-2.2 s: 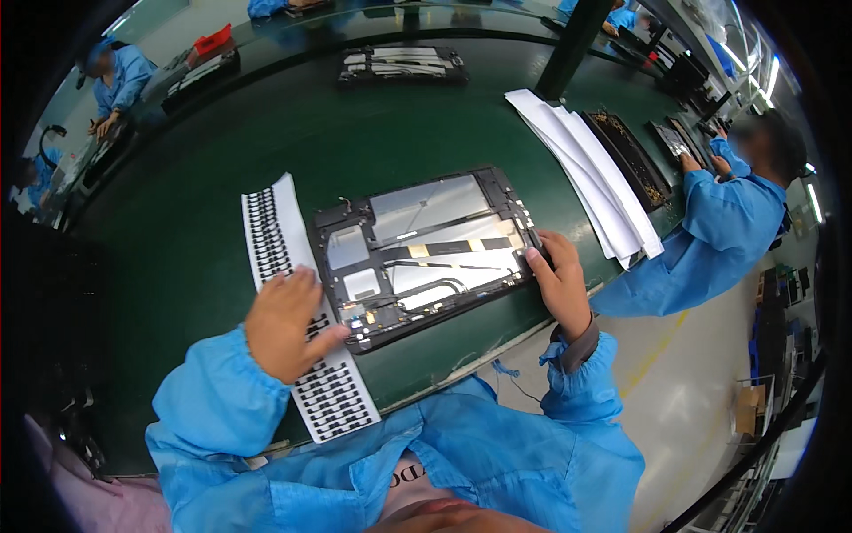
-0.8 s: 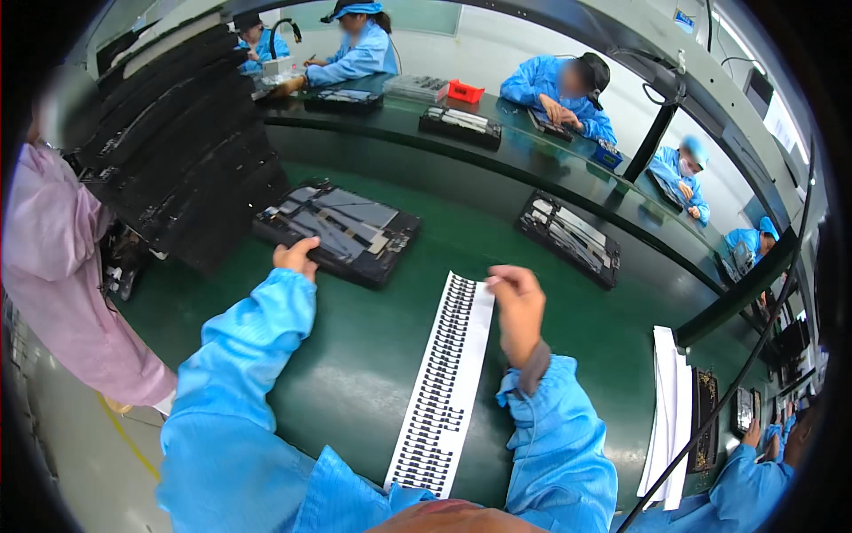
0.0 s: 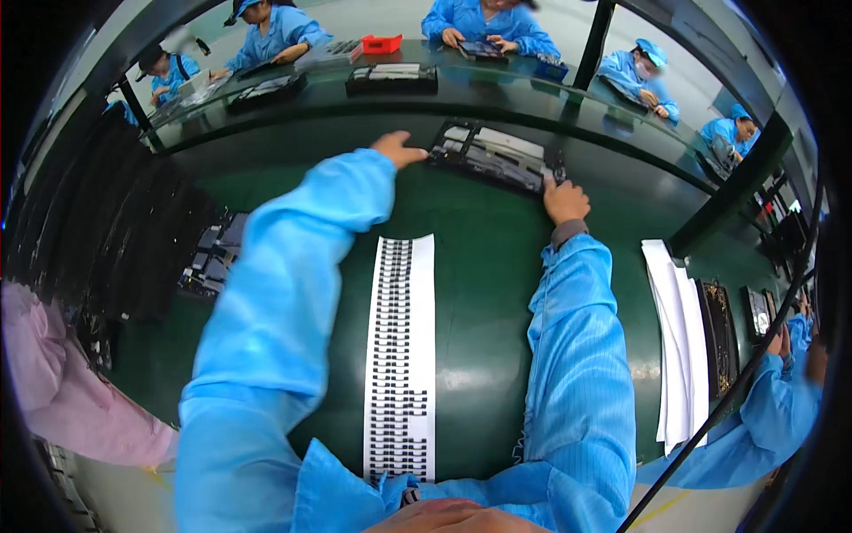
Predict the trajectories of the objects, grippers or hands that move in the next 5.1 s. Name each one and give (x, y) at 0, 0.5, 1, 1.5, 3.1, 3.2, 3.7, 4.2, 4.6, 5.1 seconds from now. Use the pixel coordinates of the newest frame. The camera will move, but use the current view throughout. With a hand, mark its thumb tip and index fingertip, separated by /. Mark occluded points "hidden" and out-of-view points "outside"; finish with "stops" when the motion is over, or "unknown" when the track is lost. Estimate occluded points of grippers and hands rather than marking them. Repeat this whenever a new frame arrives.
black tablet chassis with silver panels: (495, 155) (513, 156) (569, 325) (554, 355) (513, 367) stops
left hand: (428, 159)/(414, 143) (409, 222)/(407, 168) (345, 352)/(364, 318) (395, 410)/(415, 367) (461, 444)/(489, 431) (457, 445)/(487, 431) (452, 444)/(485, 427) (455, 446)/(489, 428) (473, 446)/(504, 432) (473, 450)/(499, 431)
right hand: (550, 179)/(567, 191) (593, 188)/(587, 182) (653, 365)/(650, 347) (620, 388)/(628, 373) (536, 441)/(538, 434) (534, 440)/(537, 433) (532, 437)/(535, 430) (530, 438)/(534, 431) (537, 440)/(542, 432) (527, 445)/(533, 432)

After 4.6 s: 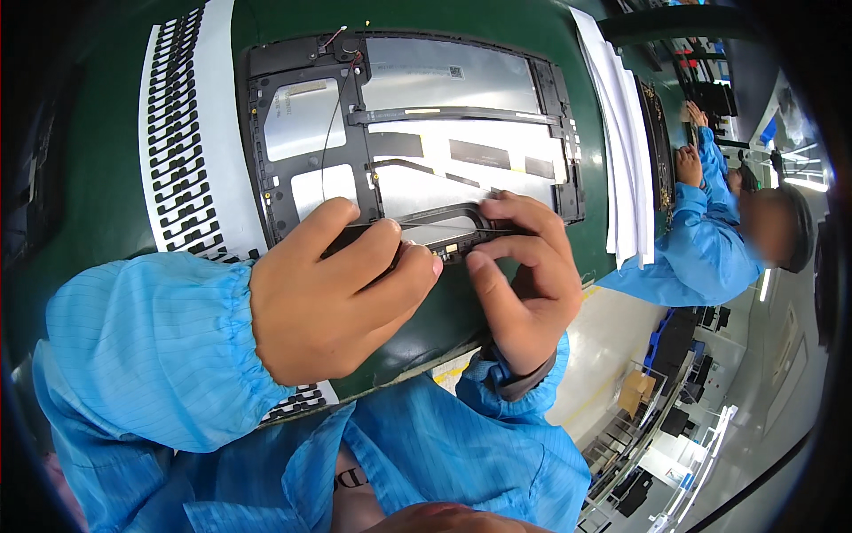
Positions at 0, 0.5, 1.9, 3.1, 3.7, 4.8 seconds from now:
black tablet chassis with silver panels: (413, 144) (415, 144) (419, 144) (419, 144) (425, 137) (434, 131)
left hand: (376, 300)/(420, 264) (378, 306)/(411, 263) (216, 301)/(203, 191) (212, 321)/(214, 225) (428, 280)/(480, 251) (459, 282)/(506, 245)
right hand: (473, 262)/(482, 249) (458, 271)/(467, 253) (265, 271)/(275, 261) (477, 280)/(495, 273) (544, 240)/(546, 235) (537, 241)/(542, 234)

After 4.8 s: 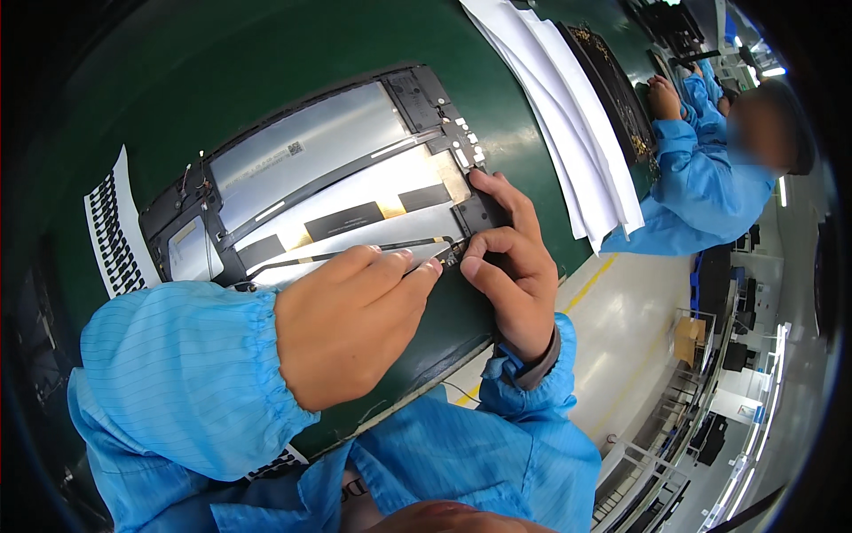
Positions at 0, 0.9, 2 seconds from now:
black tablet chassis with silver panels: (319, 203) (320, 200) (335, 185)
left hand: (385, 340)/(419, 293) (393, 336)/(410, 302) (238, 327)/(197, 273)
right hand: (467, 268)/(469, 259) (461, 274)/(468, 256) (484, 157)/(484, 142)

